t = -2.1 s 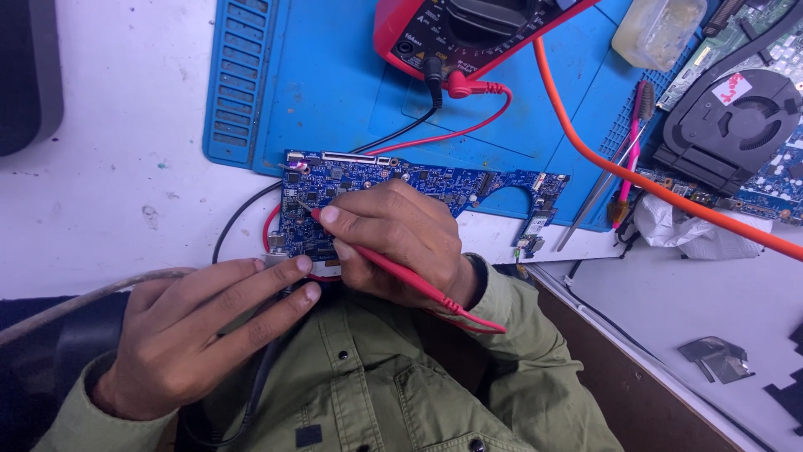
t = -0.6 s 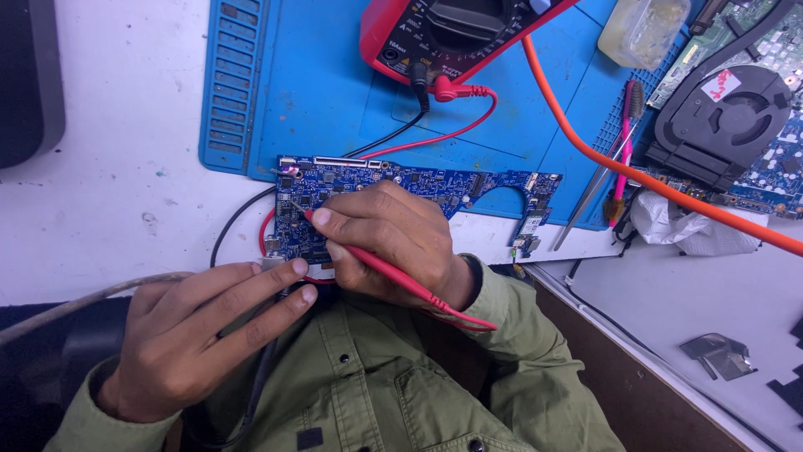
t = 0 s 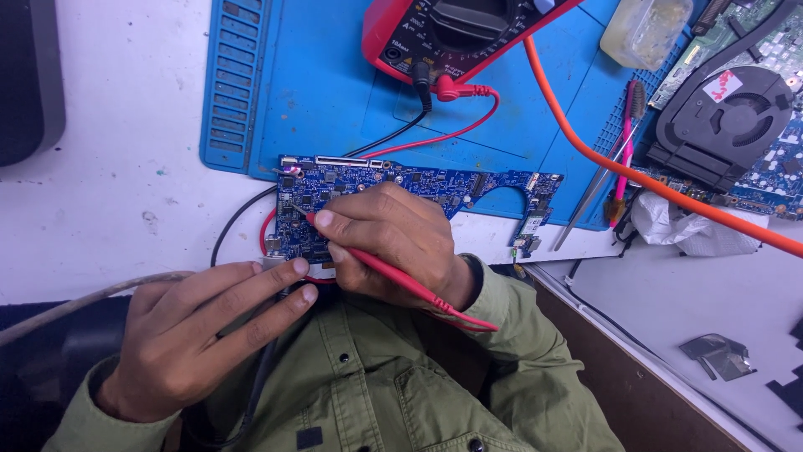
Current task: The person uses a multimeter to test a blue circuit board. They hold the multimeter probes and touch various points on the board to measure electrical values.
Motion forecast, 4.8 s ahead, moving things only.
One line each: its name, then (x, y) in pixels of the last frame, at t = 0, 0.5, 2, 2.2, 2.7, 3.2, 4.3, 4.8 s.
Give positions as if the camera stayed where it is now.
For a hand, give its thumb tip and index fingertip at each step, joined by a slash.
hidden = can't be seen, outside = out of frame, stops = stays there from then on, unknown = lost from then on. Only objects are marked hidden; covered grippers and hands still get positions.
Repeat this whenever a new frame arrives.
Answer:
red multimeter probe: (378, 264) (377, 266) (383, 264) (392, 263) (395, 262) stops
right hand: (335, 243)/(323, 224) (333, 240)/(321, 222) (336, 244)/(326, 222) (343, 243)/(336, 227) (348, 241)/(341, 228) (347, 239)/(339, 223) stops

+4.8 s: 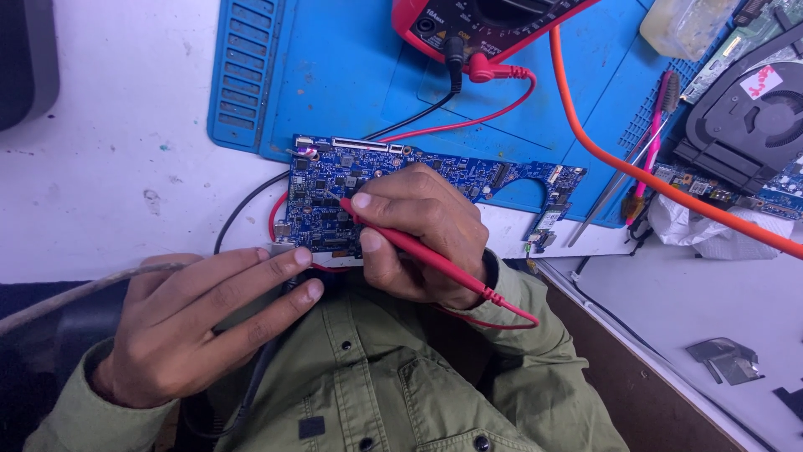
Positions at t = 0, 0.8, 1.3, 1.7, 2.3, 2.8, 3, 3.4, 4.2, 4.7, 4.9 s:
red multimeter probe: (420, 251) (402, 304) (386, 296) (387, 295) (387, 296) (395, 293) stops
right hand: (369, 229)/(361, 208) (347, 280)/(339, 256) (334, 272)/(327, 249) (335, 270)/(330, 249) (343, 274)/(337, 254) (346, 271)/(340, 249) stops

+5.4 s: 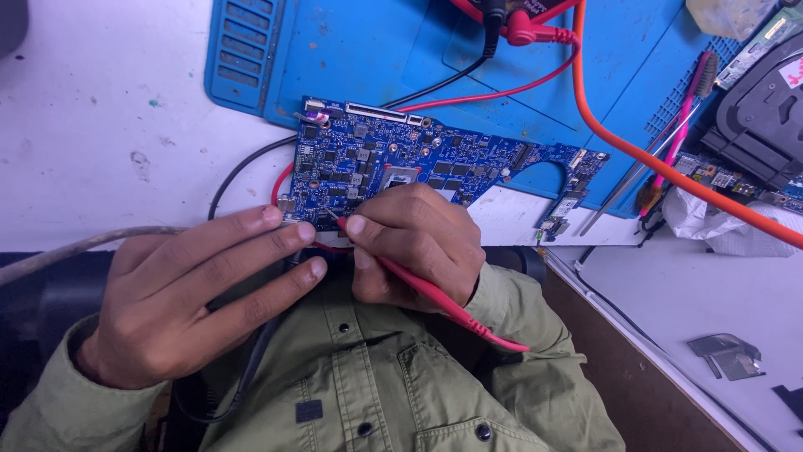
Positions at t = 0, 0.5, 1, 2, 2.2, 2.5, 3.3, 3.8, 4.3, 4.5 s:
red multimeter probe: (410, 279) (412, 277) (416, 274) (415, 274) (417, 274) (412, 273) (414, 272) (414, 271) (413, 273) (429, 268)
right hand: (358, 251)/(353, 229) (358, 251)/(354, 229) (364, 250)/(362, 223) (362, 246)/(360, 220) (365, 248)/(363, 224) (363, 247)/(360, 219) (366, 243)/(363, 218) (364, 244)/(361, 216) (364, 244)/(362, 218) (378, 243)/(377, 216)

